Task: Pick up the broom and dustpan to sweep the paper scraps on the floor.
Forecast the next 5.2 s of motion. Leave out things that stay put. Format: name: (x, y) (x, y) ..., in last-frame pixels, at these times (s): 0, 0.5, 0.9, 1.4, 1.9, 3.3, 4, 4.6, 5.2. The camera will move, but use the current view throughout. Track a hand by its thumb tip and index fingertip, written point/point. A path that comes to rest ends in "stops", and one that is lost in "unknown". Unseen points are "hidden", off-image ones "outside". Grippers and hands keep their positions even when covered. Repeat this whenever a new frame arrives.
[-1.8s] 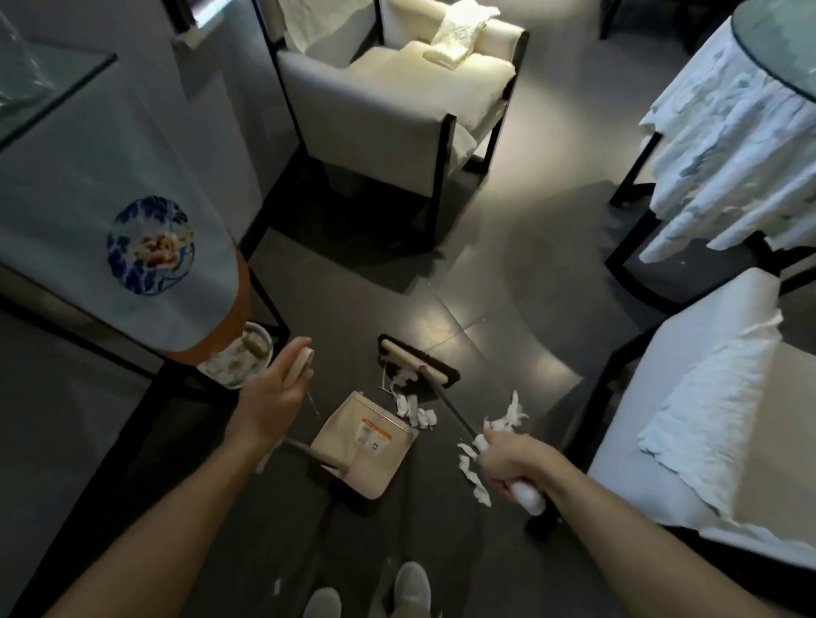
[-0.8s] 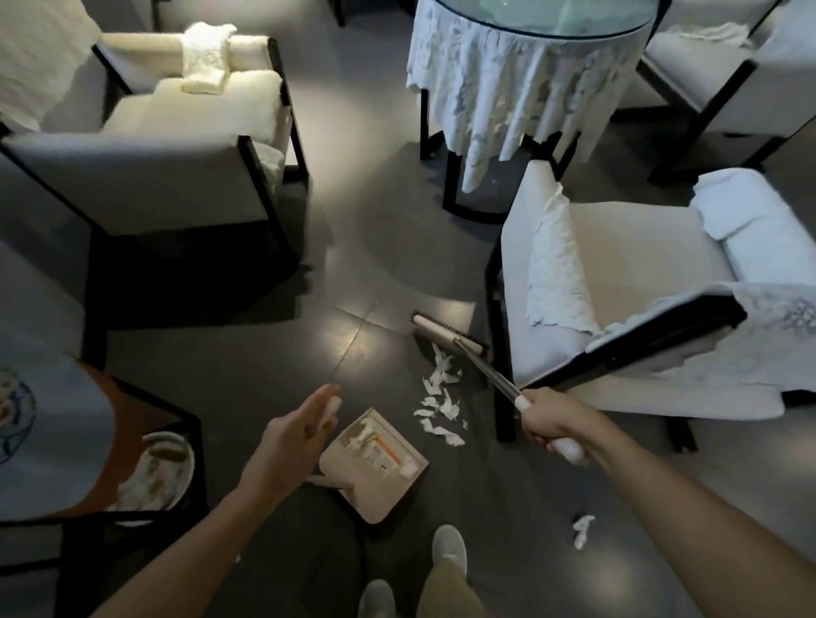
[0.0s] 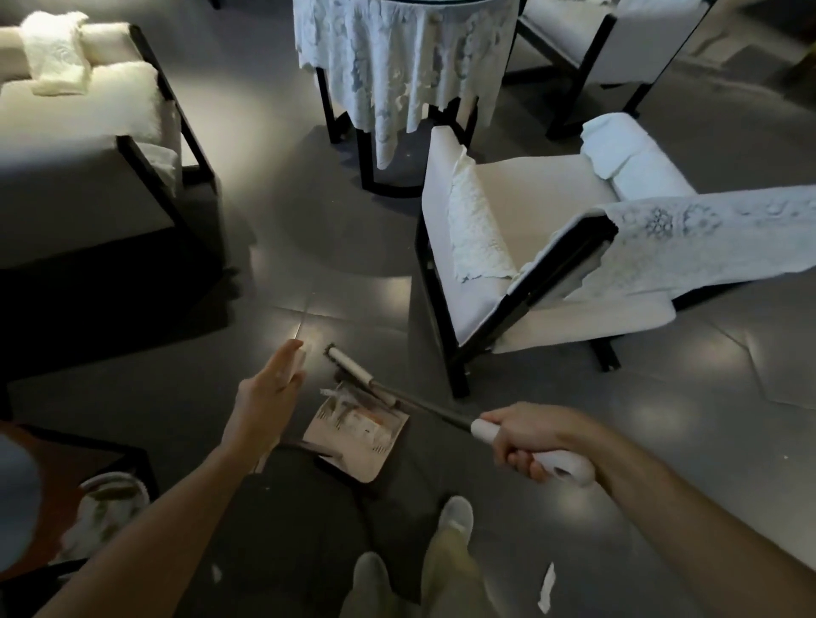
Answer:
broom with white grip: (427, 408) (428, 452) (384, 417) (289, 346) (325, 462) outside outside outside outside
beige long-handled dustpan: (353, 435) (353, 472) (332, 485) (299, 503) (317, 545) outside outside outside outside
left hand: (300, 371)/(301, 339) (305, 410)/(309, 379) (265, 446)/(274, 423) (216, 549)/(188, 529) (212, 595)/(179, 589) outside outside outside outside
right hand: (500, 457)/(470, 424) (469, 508)/(455, 498) (448, 446)/(431, 424) (353, 348)/(344, 356) (389, 421)/(371, 431) outside outside outside outside

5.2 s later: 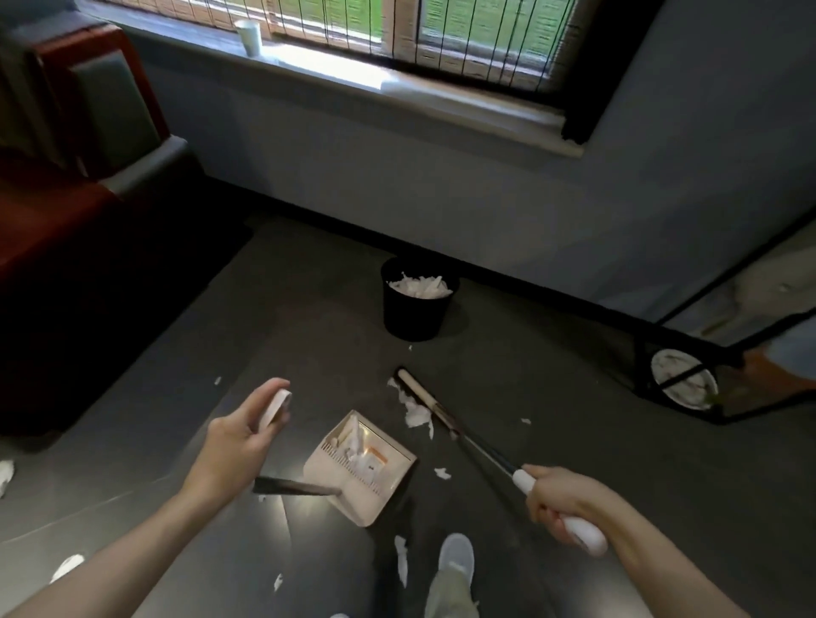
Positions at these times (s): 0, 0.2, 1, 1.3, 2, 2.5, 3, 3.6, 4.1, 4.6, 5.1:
broom with white grip: (472, 441) (467, 414) (488, 470) (571, 453) (488, 507) outside outside outside outside outside outside
beige long-handled dustpan: (357, 469) (341, 489) (378, 504) (399, 520) (305, 548) (253, 580) outside outside outside outside outside
crumpled white paper scraps: (416, 412) (408, 424) (406, 462) (408, 484) (408, 484) hidden hidden hidden hidden hidden hidden
left hand: (288, 414)/(292, 390) (282, 432)/(287, 407) (307, 435)/(318, 408) (318, 446)/(335, 419) (288, 477)/(303, 450) (279, 469)/(290, 444) outside/(184, 596) outside outside outside outside
right hand: (539, 513)/(514, 466) (530, 476)/(509, 433) (582, 515)/(533, 479) (657, 521)/(617, 474) outside/(500, 563) outside outside outside outside outside outside

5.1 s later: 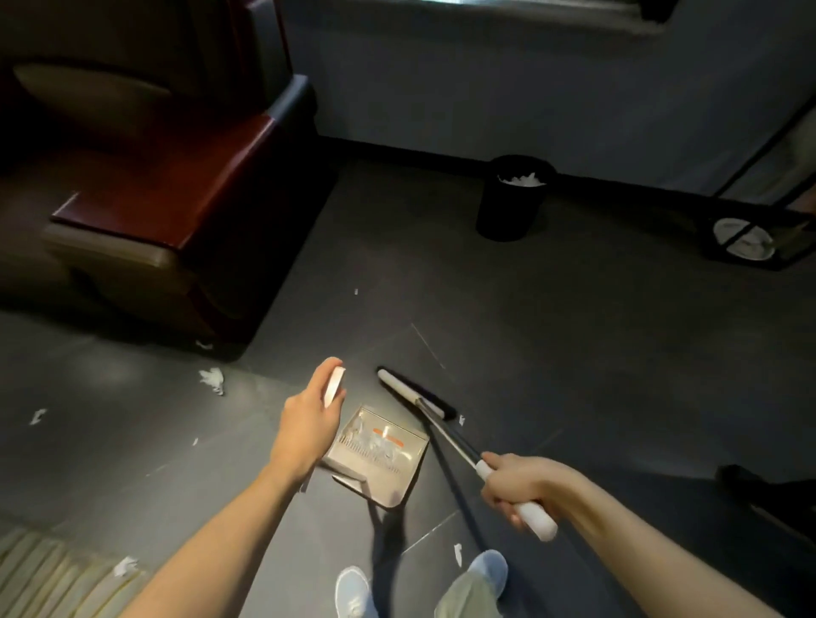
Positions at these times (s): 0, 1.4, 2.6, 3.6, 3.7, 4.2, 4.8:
broom with white grip: (446, 433) (382, 399) (313, 286) (259, 493) (252, 529) outside outside
beige long-handled dustpan: (376, 457) (317, 440) (270, 312) (182, 616) outside outside outside
left hand: (340, 388)/(342, 362) (275, 388)/(280, 359) (205, 273)/(199, 254) (59, 599)/(50, 566) (56, 600)/(47, 567) outside outside
right hand: (497, 496)/(476, 457) (439, 444)/(425, 414) (365, 285)/(348, 284) (311, 550)/(310, 567) (312, 591)/(311, 605) outside outside

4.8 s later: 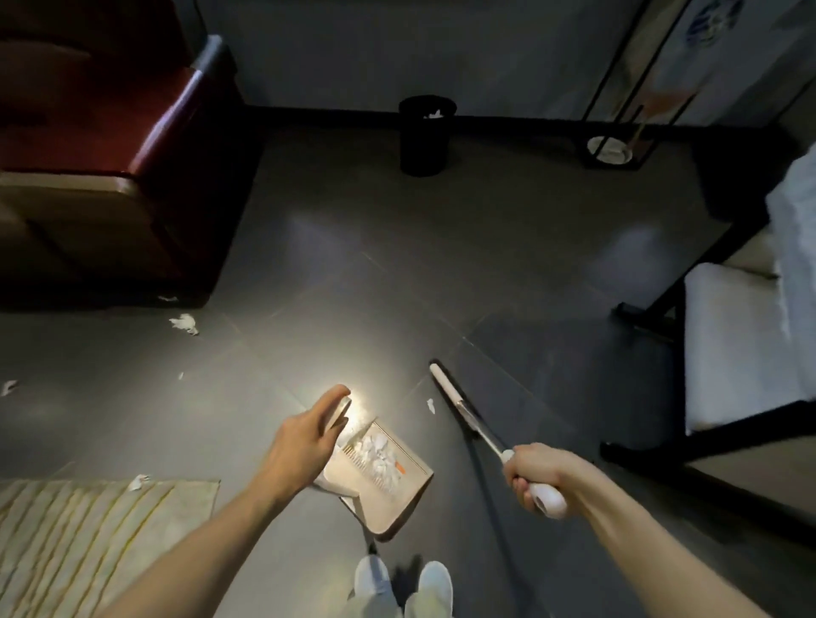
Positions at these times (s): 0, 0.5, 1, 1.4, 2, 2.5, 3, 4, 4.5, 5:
broom with white grip: (482, 431) (468, 540) outside outside outside outside outside outside hidden hidden
beige long-handled dustpan: (376, 478) (397, 510) outside outside outside outside outside hidden hidden hidden
twisted white paper scrap: hidden hidden (508, 496) (531, 541) (531, 541) (531, 541) hidden hidden hidden hidden
left hand: (343, 416)/(347, 387) (368, 432)/(374, 405) outside/(492, 595) outside outside outside outside unknown
right hand: (515, 483)/(502, 468) (538, 617)/(498, 566) outside outside outside outside outside outside unknown

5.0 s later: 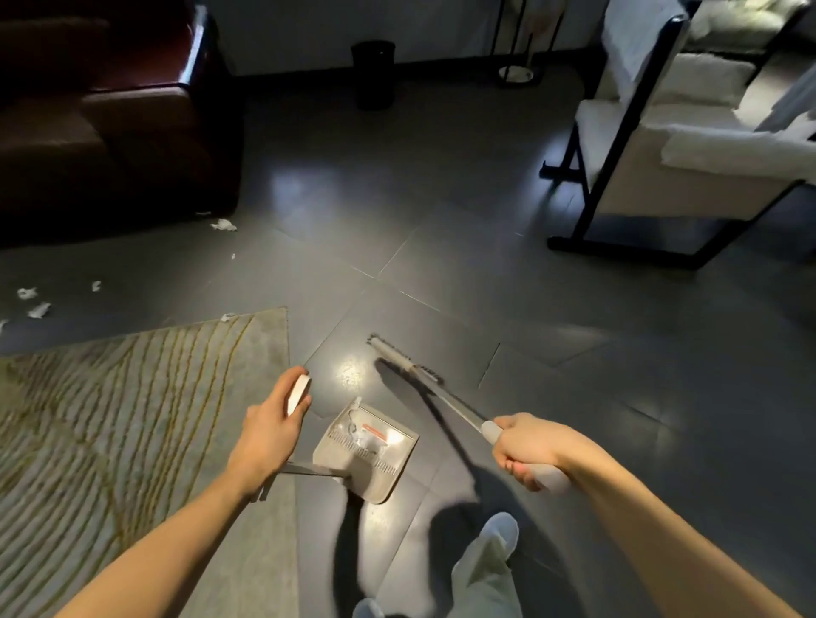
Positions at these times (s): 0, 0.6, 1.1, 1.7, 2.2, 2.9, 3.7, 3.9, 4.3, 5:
broom with white grip: (449, 400) (504, 373) (672, 302) (734, 286) (689, 260) outside outside outside outside outside
beige long-handled dustpan: (363, 451) (450, 391) (594, 299) (642, 244) (650, 231) (813, 220) outside outside outside outside
left hand: (305, 398)/(303, 368) (406, 326)/(409, 308) (547, 245)/(541, 229) (626, 196)/(624, 185) (648, 184)/(647, 174) (787, 164)/(798, 153) outside outside outside outside
right hand: (496, 454)/(495, 445) (555, 416)/(549, 405) (706, 351)/(688, 332) (741, 325)/(729, 324) (715, 289)/(702, 290) outside outside outside outside outside

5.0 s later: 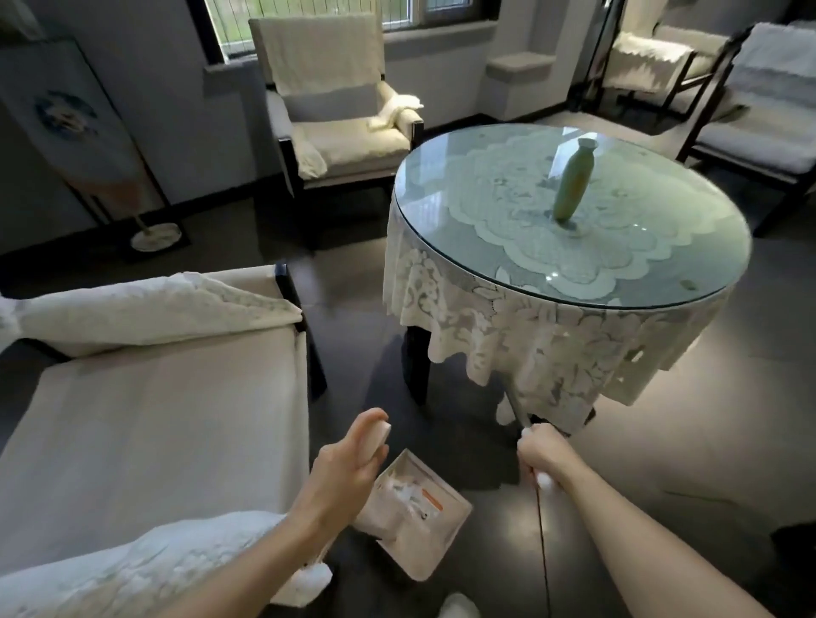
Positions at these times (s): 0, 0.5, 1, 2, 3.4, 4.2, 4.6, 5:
broom with white grip: (524, 424) (524, 407) (520, 520) (538, 592) hidden hidden hidden hidden
beige long-handled dustpan: (411, 515) (430, 467) (414, 585) (467, 602) hidden hidden hidden hidden
left hand: (385, 445)/(388, 417) (397, 381)/(403, 365) (406, 472)/(405, 443) (420, 495)/(420, 473) unknown
right hand: (527, 448)/(524, 454) (529, 428)/(528, 432) (585, 600)/(565, 591) outside/(574, 612) unknown

